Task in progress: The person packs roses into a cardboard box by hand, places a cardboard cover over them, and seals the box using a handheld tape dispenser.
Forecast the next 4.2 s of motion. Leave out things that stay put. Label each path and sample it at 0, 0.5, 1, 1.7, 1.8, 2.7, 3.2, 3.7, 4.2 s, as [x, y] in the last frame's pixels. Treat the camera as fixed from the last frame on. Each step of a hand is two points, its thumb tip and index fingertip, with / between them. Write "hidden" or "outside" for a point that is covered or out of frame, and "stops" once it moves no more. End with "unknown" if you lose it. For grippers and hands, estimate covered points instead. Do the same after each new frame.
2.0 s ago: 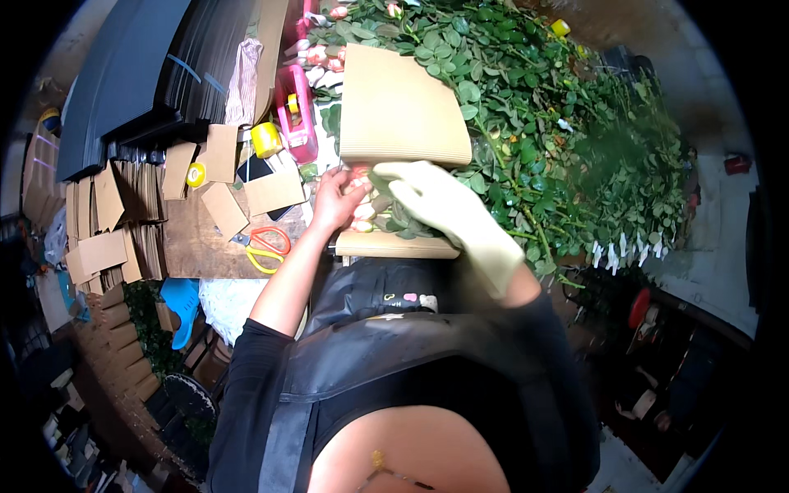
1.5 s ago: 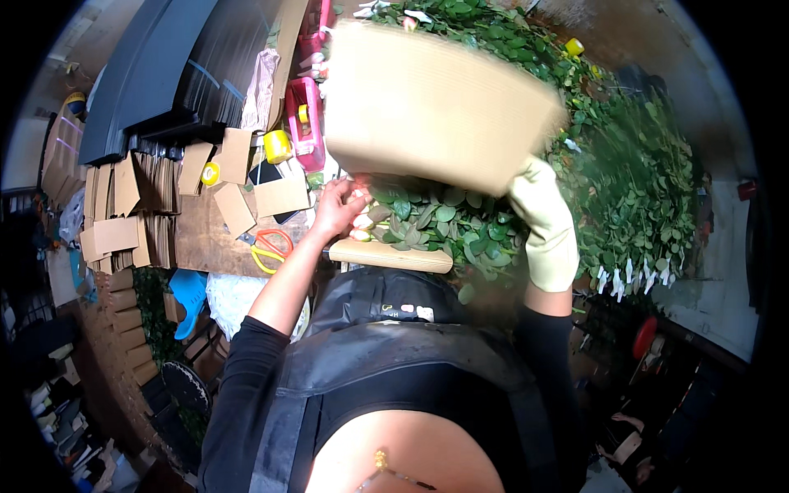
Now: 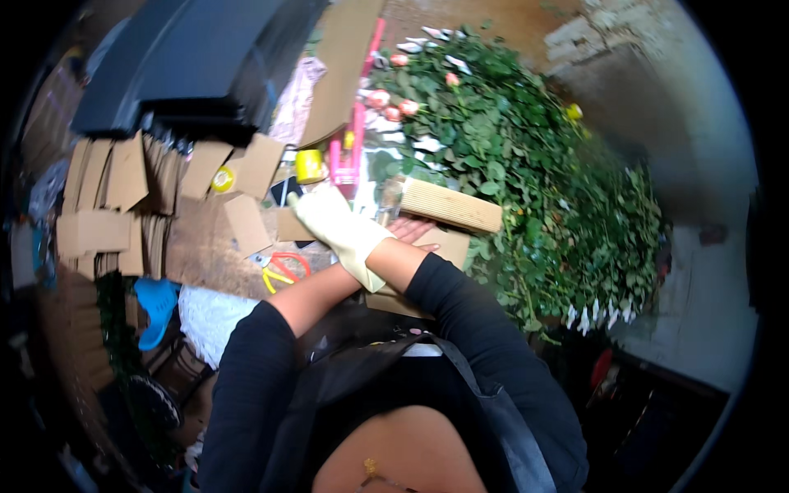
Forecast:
small cardboard rectangle: [298, 223] [416, 252] [409, 248] [410, 249] [414, 251] [423, 231] stops
pink rose with leafy stem: hidden hidden hidden [500, 134] [470, 217] [439, 276] [440, 285] [438, 278] [446, 280]
pink rose with leafy stem: hidden hidden hidden hidden hidden [442, 129] [442, 129] [450, 98] [486, 159]
rose with white net sleeve: hidden hidden hidden hidden hidden [478, 81] [518, 38] [509, 51] [509, 51]
left hand: [420, 263]/[440, 246] [401, 266]/[417, 236] [389, 258]/[394, 250] [386, 262]/[388, 249] [387, 270]/[388, 252] [388, 289]/[387, 275] [387, 288]/[388, 277] [389, 293]/[386, 281] [389, 285]/[389, 272]
right hand: [301, 204]/[303, 202] [422, 254]/[427, 262] [414, 250]/[417, 260] [559, 223]/[556, 206] [553, 264]/[542, 245] [524, 141]/[532, 124] [562, 69]/[565, 61] [519, 120]/[510, 96] [533, 187]/[535, 174]

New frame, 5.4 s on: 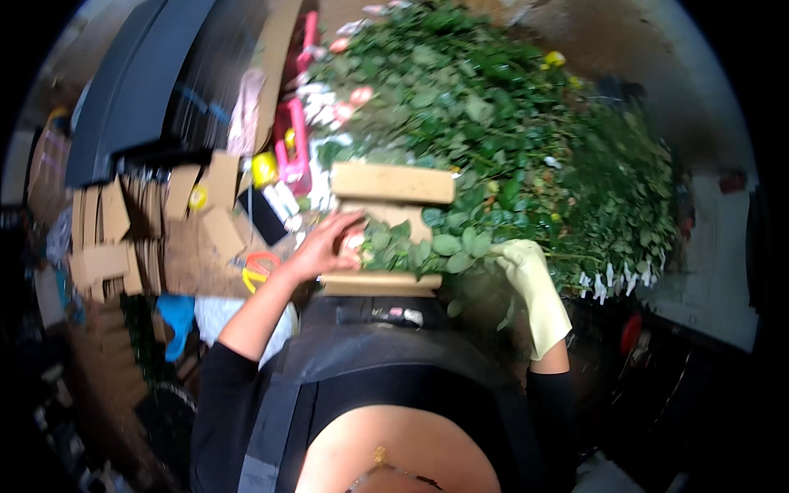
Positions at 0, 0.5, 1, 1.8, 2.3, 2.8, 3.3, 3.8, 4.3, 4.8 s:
pink rose with leafy stem: [425, 129] [425, 129] [432, 129] [426, 241] [419, 246] hidden hidden hidden hidden hidden
pink rose with leafy stem: [441, 111] [441, 111] [441, 111] [441, 111] [441, 111] [423, 231] [432, 236] hidden hidden hidden
pink rose with leafy stem: [413, 54] [413, 54] [413, 54] [413, 54] [413, 54] [413, 54] [413, 54] [413, 54] [406, 30] [407, 29]
left hand: [358, 267]/[360, 213] [360, 273]/[364, 245] [361, 252]/[363, 245] [359, 253]/[359, 227] [360, 244]/[352, 232] [350, 247]/[354, 227] [365, 251]/[359, 222] [361, 263]/[360, 237] [348, 243]/[351, 245] [360, 256]/[359, 249]
right hand: [501, 256]/[495, 249] [487, 266]/[485, 255] [478, 151]/[479, 142] [499, 259]/[491, 243] [468, 127]/[469, 108] [498, 218]/[481, 210] [487, 235]/[475, 221] [468, 38]/[473, 32] [419, 36]/[422, 32] [425, 30]/[429, 21]

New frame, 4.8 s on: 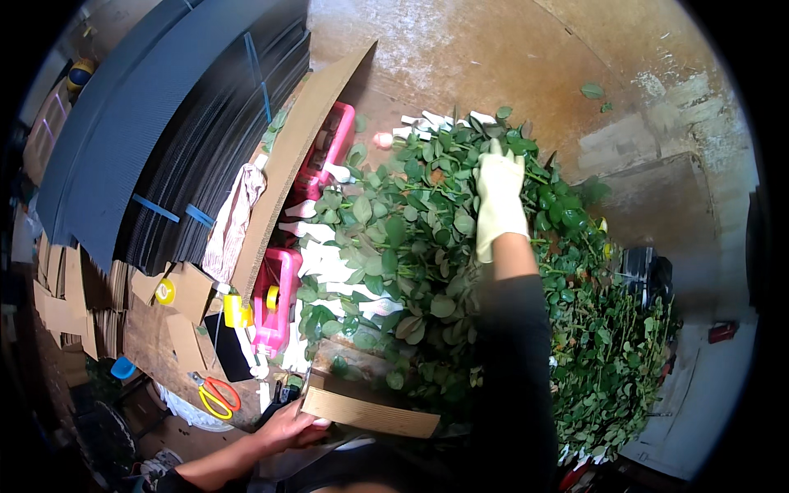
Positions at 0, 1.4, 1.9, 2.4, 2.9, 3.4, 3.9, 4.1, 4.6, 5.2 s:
pink rose with leafy stem: [462, 155] [402, 439] [386, 443] [386, 443] [386, 443] [386, 443] [386, 443] [386, 443] [392, 441] [398, 449]
left hand: [321, 424]/[323, 405] [335, 409]/[331, 377] [304, 389]/[319, 380] [320, 425]/[324, 374] [324, 431]/[324, 380] [330, 419]/[327, 390] [337, 407]/[329, 380] [337, 407]/[331, 372] [339, 395]/[333, 376] [332, 388]/[323, 371]
right hand: [482, 164]/[490, 151] [457, 445]/[472, 428] [347, 437]/[350, 433] [333, 435]/[350, 426] [340, 431]/[349, 428] [339, 426]/[352, 416] [347, 418]/[361, 401] [345, 410]/[355, 393] [356, 418]/[345, 400] [368, 467]/[367, 453]

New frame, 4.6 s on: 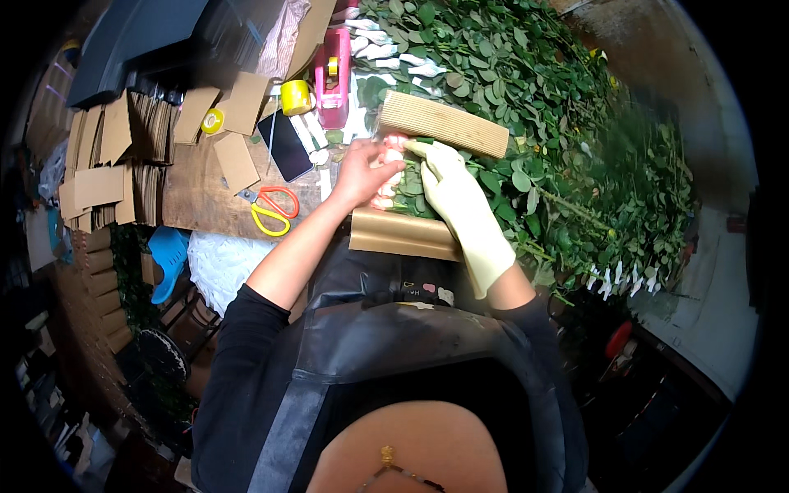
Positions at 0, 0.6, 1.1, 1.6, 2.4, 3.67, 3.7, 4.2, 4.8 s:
corrugated cardboard wrapping sheet: [424, 170] [424, 170] [425, 198] [424, 178] [431, 178] [432, 166] [434, 168] [425, 169] [413, 177]
small cardboard rectangle: [237, 163] [237, 163] [237, 163] [237, 163] [237, 163] [364, 155] [387, 161] [401, 176] [393, 181]
left hand: [400, 169]/[391, 154] [391, 164]/[379, 154] [391, 167]/[381, 155] [342, 138]/[363, 146] [417, 198]/[434, 159] [424, 188]/[436, 165] [419, 191]/[432, 168] [369, 174]/[381, 149] [387, 200]/[389, 189]
right hand: [425, 162]/[411, 145] [455, 188]/[447, 187] [501, 267]/[487, 252] [427, 252]/[434, 242] [508, 170]/[509, 171] [380, 158]/[376, 152] [406, 160]/[408, 160] [418, 172]/[421, 184] [506, 93]/[495, 92]

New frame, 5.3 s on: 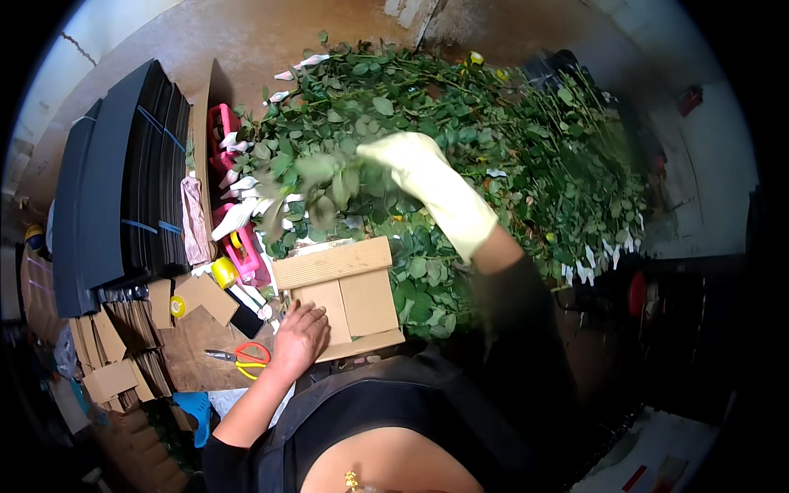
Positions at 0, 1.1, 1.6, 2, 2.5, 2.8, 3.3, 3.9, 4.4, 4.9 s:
small cardboard rectangle: [323, 312] [318, 311] [319, 302] [319, 307] [319, 307] [313, 299] [313, 299] [313, 299] [313, 299] hidden
rose with white net sleeve: [323, 180] [385, 325] [388, 320] [390, 322] [390, 320] [387, 334] hidden hidden hidden hidden
rose with white net sleeve: hidden [352, 157] [384, 181] [330, 147] [380, 173] [386, 305] [397, 310] [391, 305] [386, 318] hidden
rose with white net sleeve: hidden hidden hidden hidden hidden hidden [347, 191] [363, 265] [399, 292] [403, 290]
rose with white net sleeve: hidden hidden hidden hidden hidden hidden hidden hidden [386, 214] [404, 189]
left hand: [327, 330]/[326, 318] [326, 354]/[329, 338] [326, 345]/[328, 328] [329, 342]/[330, 326] [336, 344]/[335, 328] [334, 346]/[327, 304] [329, 346]/[330, 322] [331, 330]/[326, 310] [328, 332]/[323, 303] [322, 314]/[315, 304]
right hand: [374, 157]/[372, 157] [373, 142]/[376, 129] [434, 177]/[428, 171] [405, 152]/[391, 138] [449, 171]/[430, 158] [461, 297]/[426, 292] [385, 184]/[383, 178] [444, 234]/[423, 229] [462, 293]/[445, 273] [450, 221]/[439, 205]

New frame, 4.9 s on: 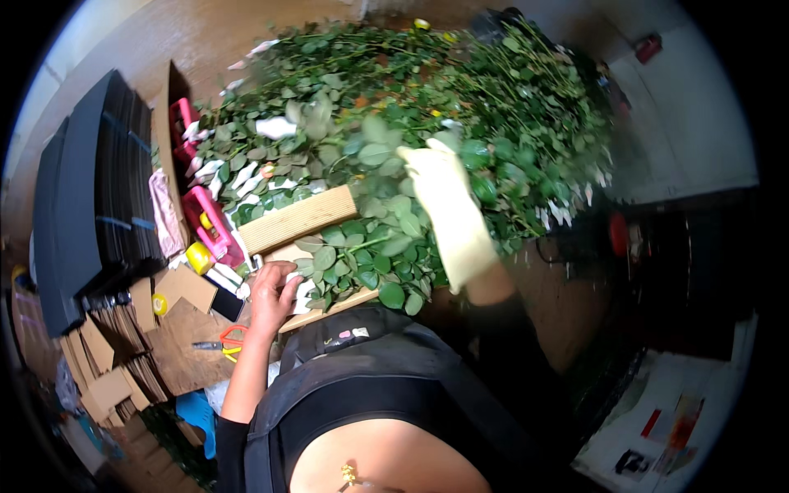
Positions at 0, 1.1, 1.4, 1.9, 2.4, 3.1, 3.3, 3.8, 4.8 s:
rose with white net sleeve: [376, 243] [360, 255] [360, 255] [360, 255] hidden hidden hidden hidden hidden
rose with white net sleeve: [364, 142] [356, 236] [354, 231] [355, 228] [344, 253] [344, 253] [344, 253] [351, 243] [353, 249]
leafy rose sprig: hidden [328, 118] [338, 68] hidden hidden hidden hidden hidden hidden
peach rose with leafy stem: [340, 152] [340, 152] [340, 152] [336, 149] [374, 223] [368, 215] [358, 226] stops
left hand: [299, 280]/[292, 271] [306, 274]/[298, 261] [306, 270]/[299, 257] [306, 267]/[299, 254] [308, 253]/[299, 242] [291, 253]/[286, 261] [289, 254]/[290, 261] [281, 257]/[287, 267] [291, 263]/[287, 273]
right hand: [414, 167]/[401, 155] [376, 113]/[374, 111] [391, 74]/[387, 63] [389, 129]/[362, 125] [405, 218]/[388, 209] [323, 247]/[325, 227] [327, 255]/[325, 231] [320, 250]/[327, 239] [322, 267]/[328, 255]

